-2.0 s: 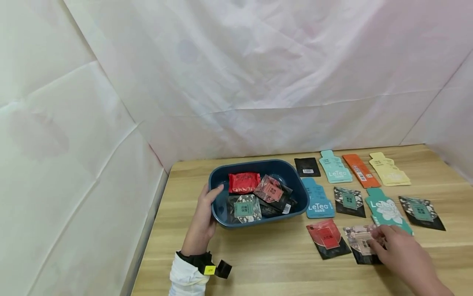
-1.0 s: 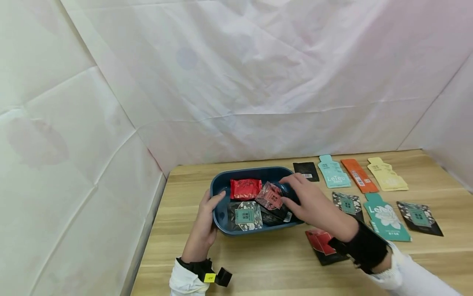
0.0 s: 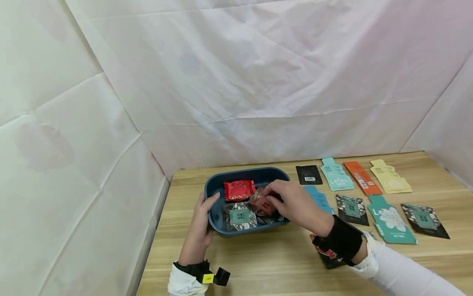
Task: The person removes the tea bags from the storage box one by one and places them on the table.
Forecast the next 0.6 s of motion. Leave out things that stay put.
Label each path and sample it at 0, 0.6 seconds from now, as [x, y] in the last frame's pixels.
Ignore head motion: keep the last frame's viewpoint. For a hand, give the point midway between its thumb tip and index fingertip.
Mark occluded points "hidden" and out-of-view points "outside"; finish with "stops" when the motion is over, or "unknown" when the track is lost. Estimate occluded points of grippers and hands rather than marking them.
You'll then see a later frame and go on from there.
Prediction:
dark blue plastic storage box: [250, 201] [240, 196]
pink and black patterned tea bag: [263, 202] [279, 154]
left hand: [215, 191] [200, 189]
right hand: [266, 198] [290, 151]

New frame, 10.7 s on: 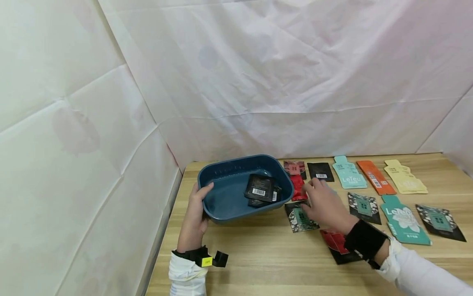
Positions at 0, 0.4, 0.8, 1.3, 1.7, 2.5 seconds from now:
dark blue plastic storage box: [245, 188] [246, 189] [248, 190] [254, 195] [255, 196] [248, 192]
black floral tea bag with green label and barcode back: [259, 187] [259, 187] [264, 191] [268, 199] [261, 197] [276, 167]
left hand: [207, 180] [208, 181] [213, 182] [219, 183] [220, 183] [210, 182]
right hand: [303, 202] [292, 173] [268, 186] [267, 200] [262, 192] [276, 169]

